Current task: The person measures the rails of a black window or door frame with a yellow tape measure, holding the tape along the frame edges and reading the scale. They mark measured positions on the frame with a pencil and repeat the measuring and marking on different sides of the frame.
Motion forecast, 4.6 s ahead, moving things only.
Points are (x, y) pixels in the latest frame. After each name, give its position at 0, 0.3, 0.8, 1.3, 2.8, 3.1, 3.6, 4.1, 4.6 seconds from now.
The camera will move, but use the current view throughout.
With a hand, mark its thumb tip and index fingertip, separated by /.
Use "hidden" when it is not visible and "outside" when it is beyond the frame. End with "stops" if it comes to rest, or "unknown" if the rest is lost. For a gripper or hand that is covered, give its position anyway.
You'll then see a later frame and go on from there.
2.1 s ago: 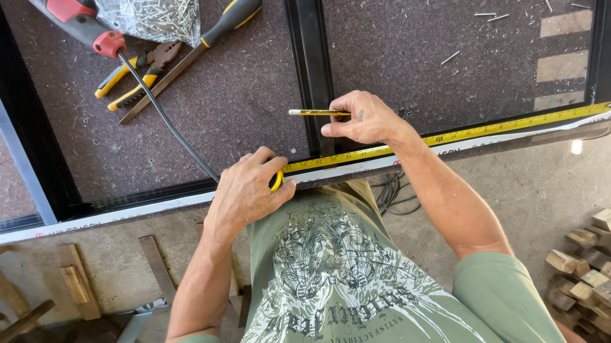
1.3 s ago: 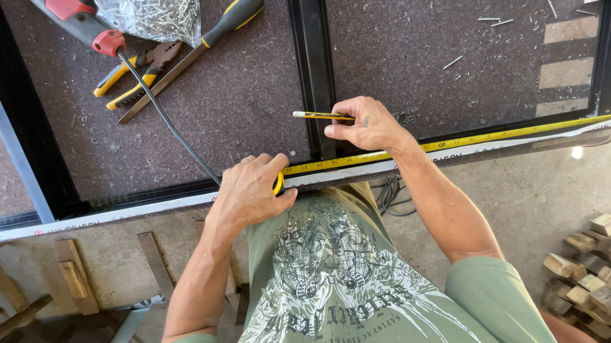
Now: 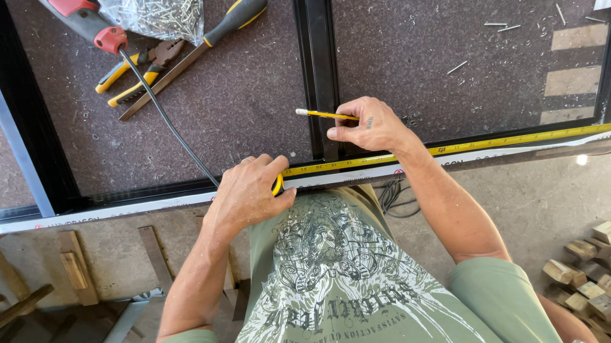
yellow and black pencil: (331, 115) (332, 116) (332, 117) (332, 115) (365, 120) (395, 151) (381, 155) (338, 127) (339, 126)
right hand: (331, 135)/(343, 132) (331, 136)/(344, 132) (329, 136)/(343, 133) (330, 135)/(343, 133) (357, 140)/(361, 126) (381, 165)/(387, 146) (373, 166)/(379, 150) (336, 147)/(342, 133) (334, 146)/(338, 132)

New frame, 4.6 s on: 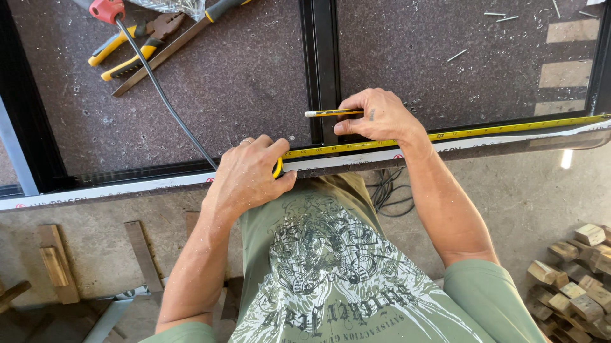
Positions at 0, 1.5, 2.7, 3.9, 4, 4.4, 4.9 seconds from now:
yellow tape measure: (277, 168) outside outside outside outside (20, 243) (142, 204)
yellow and black pencil: (340, 112) (184, 182) (219, 162) (32, 137) (51, 234) outside (86, 200)
left hand: (292, 173)/(282, 152) outside outside outside outside (27, 223)/(33, 218) (58, 197)/(83, 196)
right hand: (334, 133)/(339, 119) (193, 171)/(191, 164) (224, 164)/(216, 147) (36, 148)/(41, 138) (26, 174)/(22, 170) outside (158, 221)/(142, 180)

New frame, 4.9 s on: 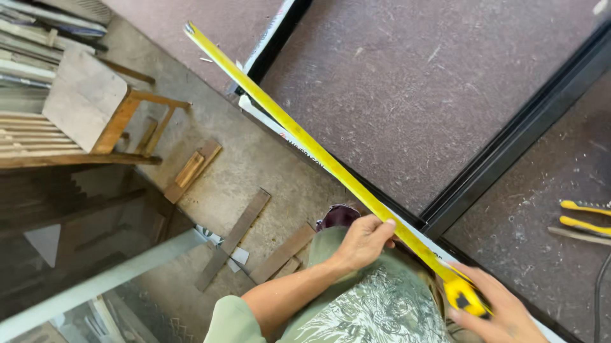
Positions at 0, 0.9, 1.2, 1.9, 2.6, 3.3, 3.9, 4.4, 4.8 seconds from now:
yellow tape measure: (466, 297) (538, 323) (512, 319) (509, 317) (517, 326) (527, 309) (524, 312) (525, 312) (531, 311)
yellow and black pencil: (439, 262) (529, 303) (509, 301) (506, 302) (522, 312) (532, 292) (530, 297) (528, 297) (533, 295)
left hand: (395, 224)/(402, 233) (380, 197)/(387, 217) (448, 187)/(435, 187) (598, 82)/(584, 59) (522, 159)/(522, 104) (520, 163)/(515, 119) (516, 163)/(512, 124) (516, 162)/(513, 121) (511, 166)/(518, 123)
right hand: (451, 312)/(453, 264) (513, 331)/(518, 293) (501, 332)/(498, 296) (489, 309)/(488, 286) (505, 339)/(500, 304) (507, 310)/(504, 285) (507, 316)/(502, 292) (515, 321)/(496, 290) (522, 321)/(497, 291)

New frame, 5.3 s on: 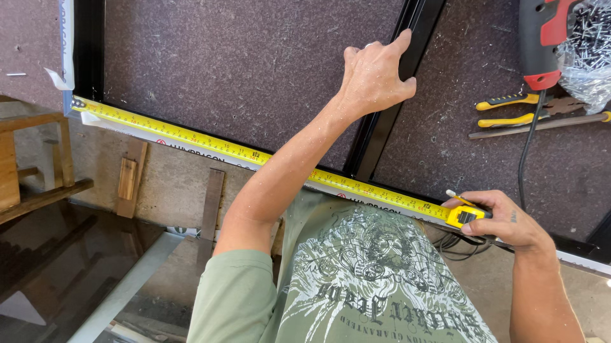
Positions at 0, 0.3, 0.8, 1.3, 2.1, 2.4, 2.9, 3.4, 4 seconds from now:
yellow tape measure: (467, 217) (466, 217) (466, 216) (466, 216) (317, 209) (229, 164) (242, 153) (256, 158) (254, 162)
yellow and black pencil: (467, 202) (466, 202) (466, 201) (465, 200) (444, 235) (543, 217) (513, 216) (521, 221) (527, 221)
left hand: (416, 77)/(417, 17) (417, 76)/(416, 15) (421, 78)/(415, 15) (296, 169)/(286, 142) (320, 211)/(329, 189) (243, 170)/(255, 149) (233, 152)/(239, 125) (254, 167)/(263, 141) (261, 175)/(269, 147)
right hand: (461, 230)/(437, 207) (459, 231)/(435, 208) (459, 229)/(435, 207) (464, 231)/(442, 207) (425, 227)/(450, 211) (539, 220)/(575, 216) (506, 215)/(518, 217) (512, 214)/(519, 219) (512, 213)/(524, 215)

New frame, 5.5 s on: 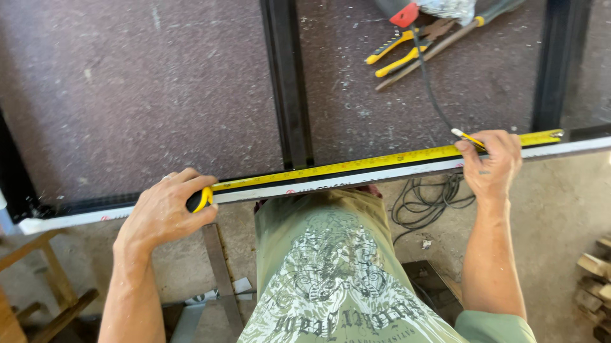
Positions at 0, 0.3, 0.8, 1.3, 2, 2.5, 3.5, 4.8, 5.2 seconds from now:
yellow tape measure: (200, 199) (200, 199) (201, 201) (185, 204) (331, 208) (436, 152) (490, 152) (503, 157) (504, 158)
yellow and black pencil: (472, 140) (473, 141) (470, 140) (467, 150) (429, 193) outside outside (555, 185) (556, 186)
left hand: (210, 208)/(211, 181) (210, 207)/(210, 182) (211, 207)/(206, 182) (197, 208)/(195, 179) (326, 207)/(330, 182) (412, 160)/(406, 130) (508, 156)/(496, 137) (522, 163)/(506, 142) (524, 164)/(506, 144)
right hand: (452, 131)/(468, 134) (449, 130)/(468, 134) (456, 138)/(470, 138) (459, 148)/(472, 149) (445, 195)/(453, 189) outside outside (537, 157)/(552, 153) (538, 158)/(552, 151)

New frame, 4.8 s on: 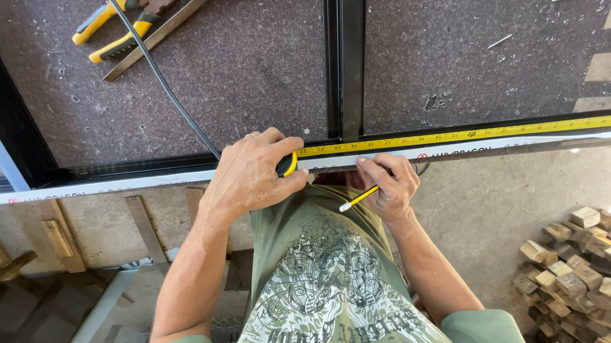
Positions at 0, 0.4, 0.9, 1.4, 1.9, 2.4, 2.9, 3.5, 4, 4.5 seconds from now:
yellow tape measure: (286, 164) (287, 165) (287, 168) (289, 169) (268, 170) (275, 171) (284, 167) stops
yellow and black pencil: (363, 195) (363, 197) (457, 206) (430, 205) (414, 201) (428, 181) (458, 211) (413, 207) stops
left hand: (304, 172)/(298, 145) (305, 174)/(298, 147) (306, 175)/(299, 148) (307, 176)/(300, 152) (291, 174)/(281, 150) (292, 177)/(285, 153) (299, 175)/(295, 152) stops
right hand: (356, 160)/(360, 158) (356, 161)/(360, 156) (441, 195)/(402, 181) (383, 181)/(389, 177) (386, 171)/(395, 160) (408, 143)/(416, 141) (416, 179)/(409, 166) (371, 171)/(374, 166) stops

